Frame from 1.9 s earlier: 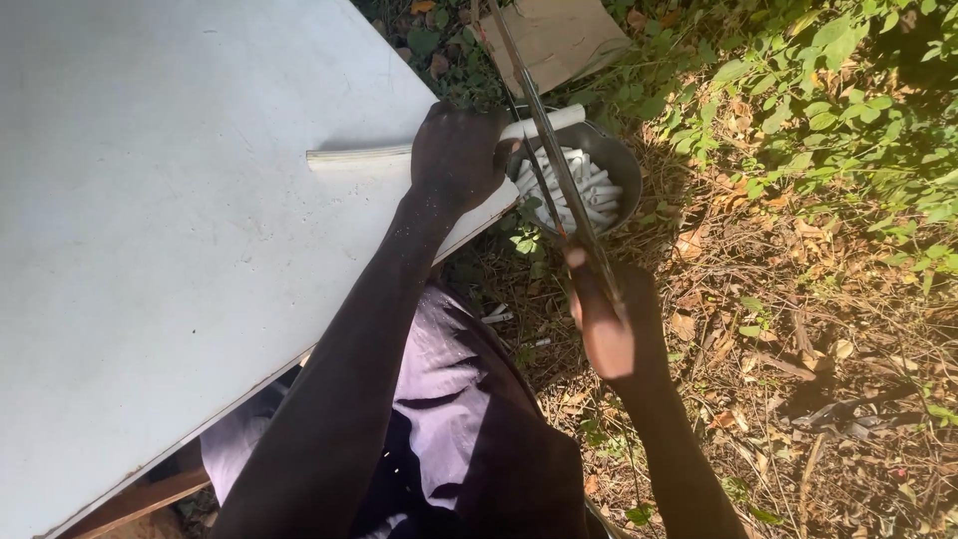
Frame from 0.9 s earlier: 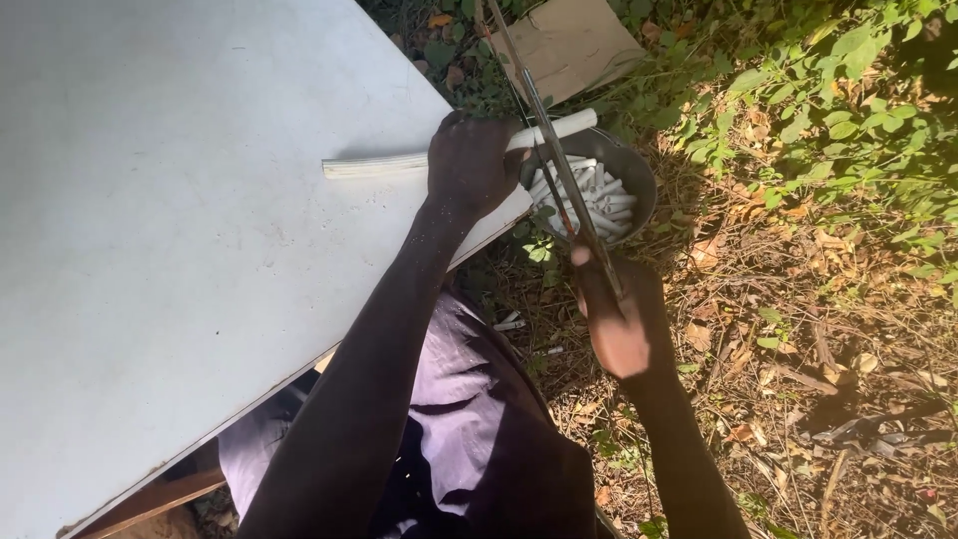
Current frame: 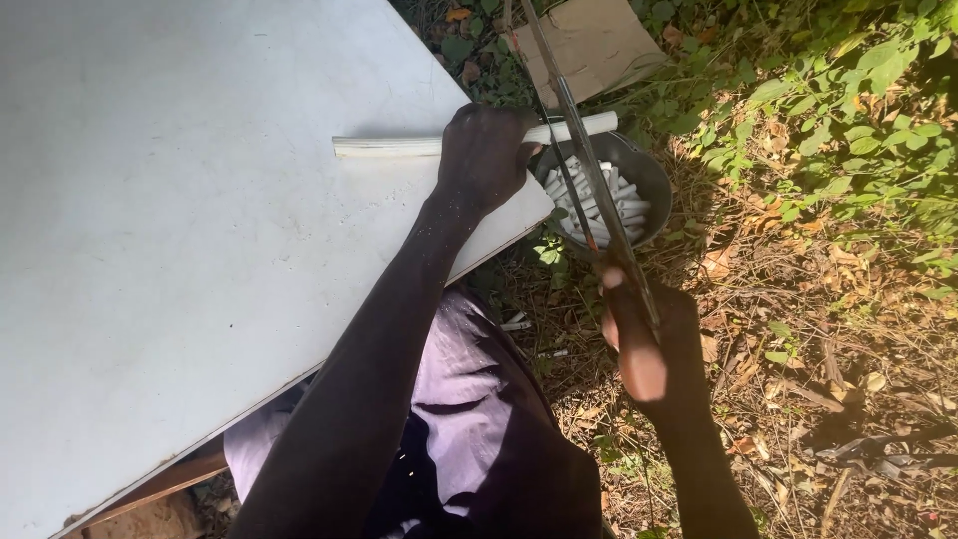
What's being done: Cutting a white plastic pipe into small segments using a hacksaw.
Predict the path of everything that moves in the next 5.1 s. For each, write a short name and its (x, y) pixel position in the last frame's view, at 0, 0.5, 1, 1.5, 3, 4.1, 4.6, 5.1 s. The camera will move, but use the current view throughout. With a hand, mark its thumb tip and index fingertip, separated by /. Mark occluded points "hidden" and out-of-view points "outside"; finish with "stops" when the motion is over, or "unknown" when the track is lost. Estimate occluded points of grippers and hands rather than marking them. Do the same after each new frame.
hacksaw: (590, 168) (587, 169) (575, 169) (578, 159) (395, 110) (430, 125) stops
long white plastic pipe: (474, 141) (469, 143) (465, 147) (466, 148) (305, 93) (331, 123) (333, 117) (336, 127)
left hand: (527, 149)/(519, 137) (525, 151)/(526, 132) (525, 150)/(519, 138) (525, 151)/(525, 133) (368, 70)/(354, 48) (391, 123)/(417, 85) (399, 122)/(407, 83) (397, 123)/(402, 97)
right hand: (608, 278)/(597, 334) (607, 286)/(598, 339) (605, 286)/(594, 339) (608, 266)/(590, 319) (403, 221)/(437, 188) (587, 290)/(574, 297) (617, 208)/(607, 209) (525, 209)/(528, 159)

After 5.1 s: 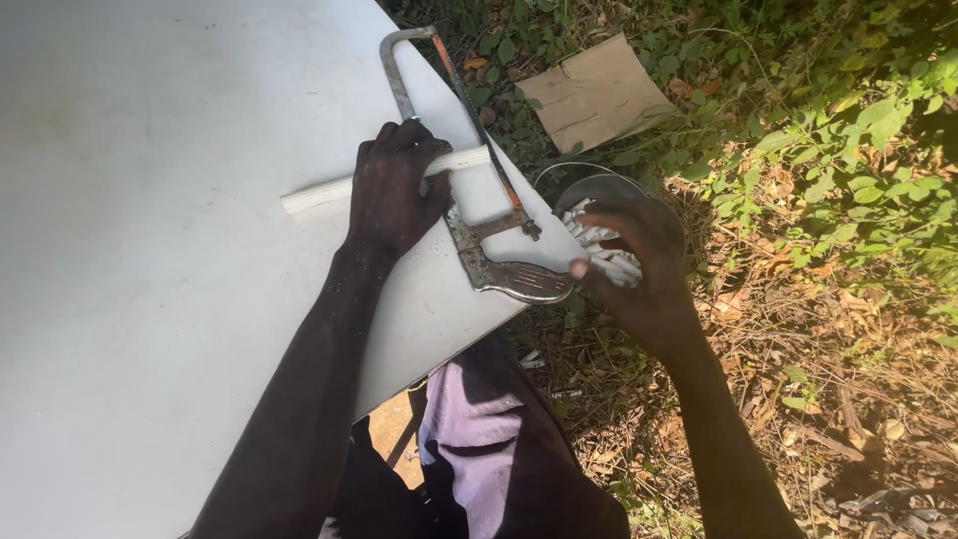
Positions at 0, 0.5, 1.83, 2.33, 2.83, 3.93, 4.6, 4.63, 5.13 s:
hacksaw: (470, 183) (461, 186) (494, 194) (494, 194) (478, 193) (633, 162) (585, 179) stops
long white plastic pipe: (386, 180) (383, 176) (434, 178) (447, 179) (430, 184) (504, 185) stops
left hand: (443, 177)/(449, 153) (439, 174)/(444, 151) (463, 184)/(463, 161) (464, 182)/(467, 162) (449, 189)/(455, 163) (531, 189)/(532, 173) (542, 187)/(536, 175) stops
right hand: (572, 266)/(575, 219) (525, 312)/(511, 274) (651, 448)/(634, 428) (595, 425)/(577, 393) (532, 312)/(521, 273) (668, 322)/(649, 349) (631, 315)/(612, 332) (629, 316)/(608, 327) (621, 314)/(614, 352)

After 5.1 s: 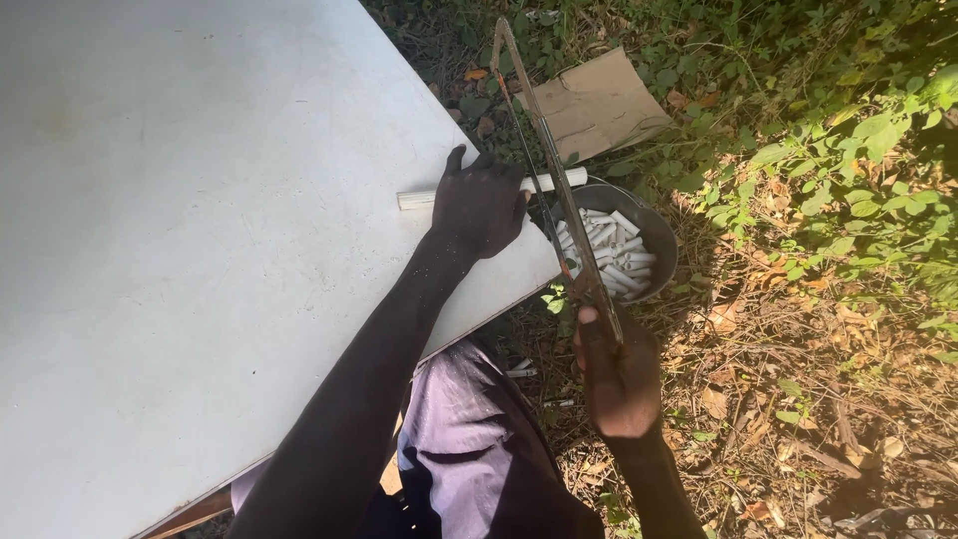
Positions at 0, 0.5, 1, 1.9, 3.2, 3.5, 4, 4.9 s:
hacksaw: (560, 187) (565, 195) (575, 212) (572, 183) (558, 159) (576, 208) (582, 203) (561, 163)
long white plastic pipe: (493, 189) (496, 187) (500, 187) (501, 182) (506, 185) (502, 188) (509, 179) (497, 177)
left hand: (524, 194)/(514, 186) (529, 194)/(519, 183) (528, 191)/(520, 182) (531, 191)/(522, 181) (533, 189)/(530, 175) (535, 191)/(529, 181) (535, 184)/(524, 183) (523, 181)/(517, 171)
right hand: (589, 318)/(583, 356) (597, 320)/(575, 355) (608, 337)/(588, 371) (603, 307)/(584, 348) (584, 255)/(568, 292) (614, 322)/(597, 359) (601, 339)/(599, 389) (594, 278)/(578, 325)

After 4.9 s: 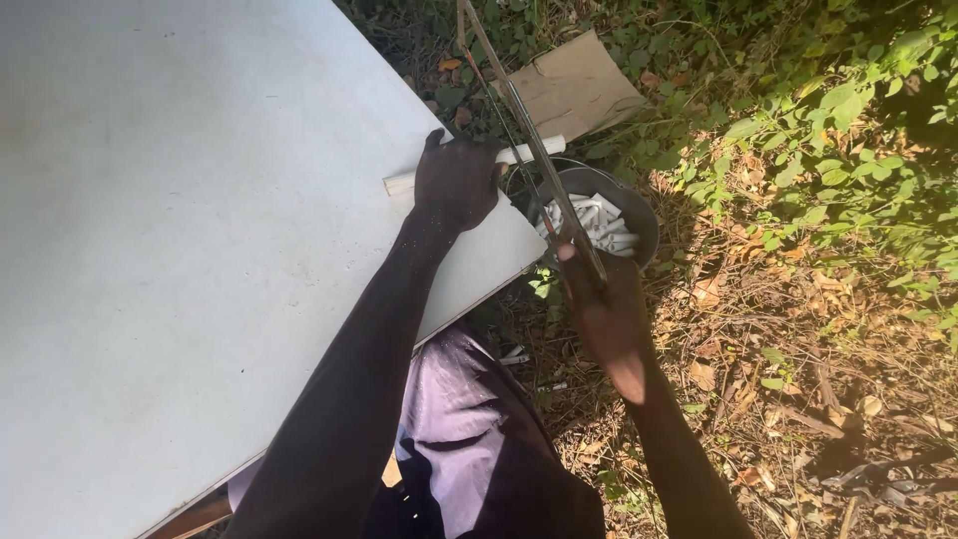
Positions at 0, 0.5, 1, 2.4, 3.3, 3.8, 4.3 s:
hacksaw: (536, 147) (559, 181) (533, 131) (559, 173) (565, 205) (560, 204) (542, 157)
long white plastic pipe: (474, 165) (479, 158) (486, 163) (499, 176) (491, 167) (487, 160) (490, 172)
left hand: (500, 168)/(494, 158) (501, 161)/(490, 163) (507, 169)/(502, 161) (519, 176)/(504, 173) stops
right hand: (573, 257)/(560, 305) (604, 301)/(592, 347) (569, 240)/(546, 273) (583, 263)/(569, 313) (592, 338)/(610, 392) (586, 327)/(601, 377) (564, 235)/(556, 286)

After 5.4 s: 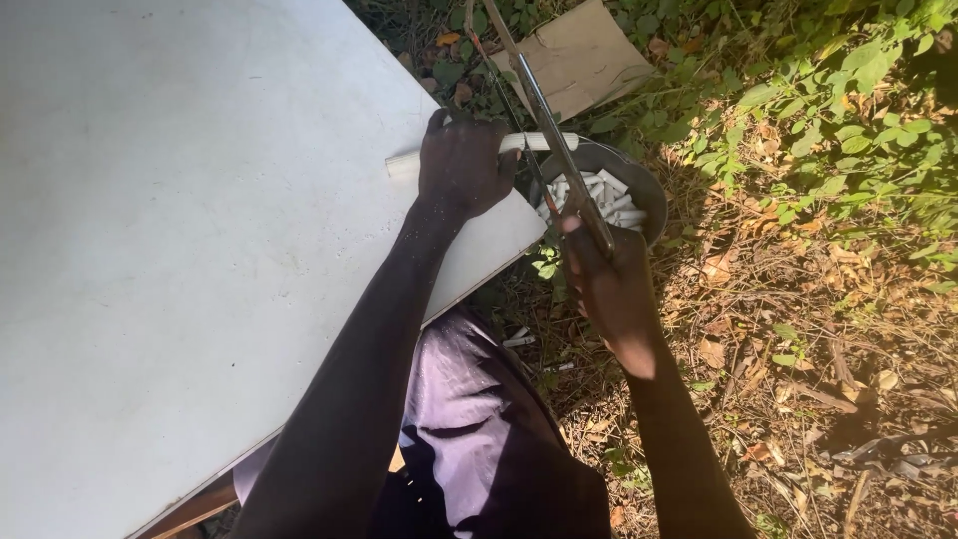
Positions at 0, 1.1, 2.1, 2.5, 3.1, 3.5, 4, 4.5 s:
hacksaw: (548, 132) (529, 120) (542, 101) (539, 119) (499, 129) (494, 148) (446, 168) (440, 161)
long white plastic pipe: (482, 150) (467, 133) (479, 144) (416, 115) (357, 119) (344, 129) (304, 106) (311, 105)
left hand: (511, 151)/(498, 147) (499, 145)/(496, 128) (515, 152)/(511, 135) (451, 107)/(440, 93) (406, 113)/(379, 118) (413, 119)/(383, 127) (367, 71)/(337, 94) (379, 83)/(344, 88)
right hand: (568, 214)/(566, 270) (554, 223)/(537, 265) (554, 194)/(538, 239) (553, 249)/(533, 290) (514, 242)/(525, 294) (505, 245)/(534, 294) (441, 267)/(475, 282) (443, 266)/(456, 264)

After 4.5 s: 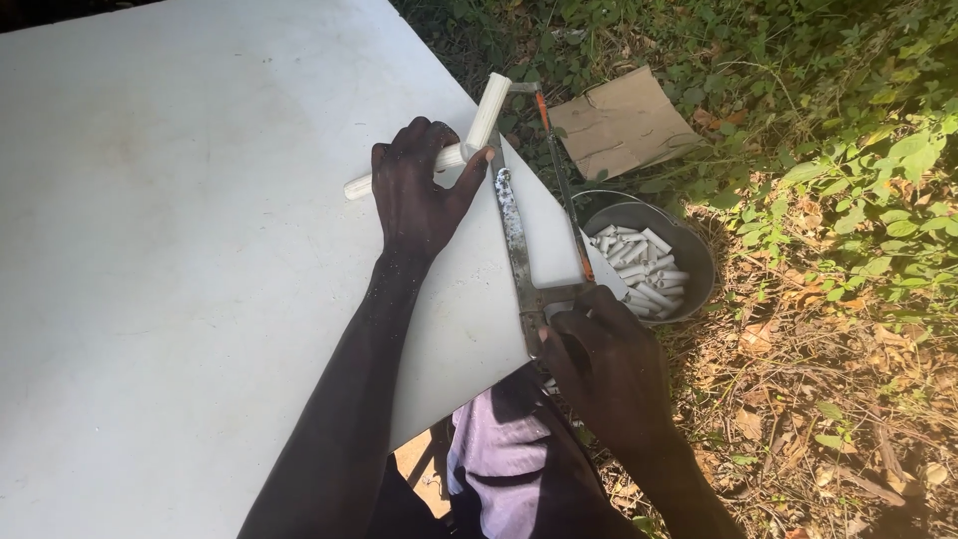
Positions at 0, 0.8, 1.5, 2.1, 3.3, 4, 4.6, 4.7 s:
hacksaw: (542, 225) (551, 249) (551, 249) (551, 249) (551, 249) (551, 249) (549, 239) (547, 240)
long white plastic pipe: (427, 163) (498, 196) (503, 216) (495, 203) (487, 193) (510, 197) (494, 196) (491, 197)
left hand: (492, 150)/(458, 150) (521, 209)/(524, 189) (543, 221)/(535, 202) (537, 230)/(540, 209) (527, 206)/(545, 184) (527, 201)/(542, 175) (492, 208)/(506, 183) (491, 208)/(502, 183)
right hand: (543, 326)/(552, 324) (567, 207)/(565, 182) (572, 212)/(568, 202) (560, 232)/(564, 229) (664, 260)/(645, 269) (672, 265)/(663, 266) (564, 351)/(575, 322) (551, 367)/(563, 329)

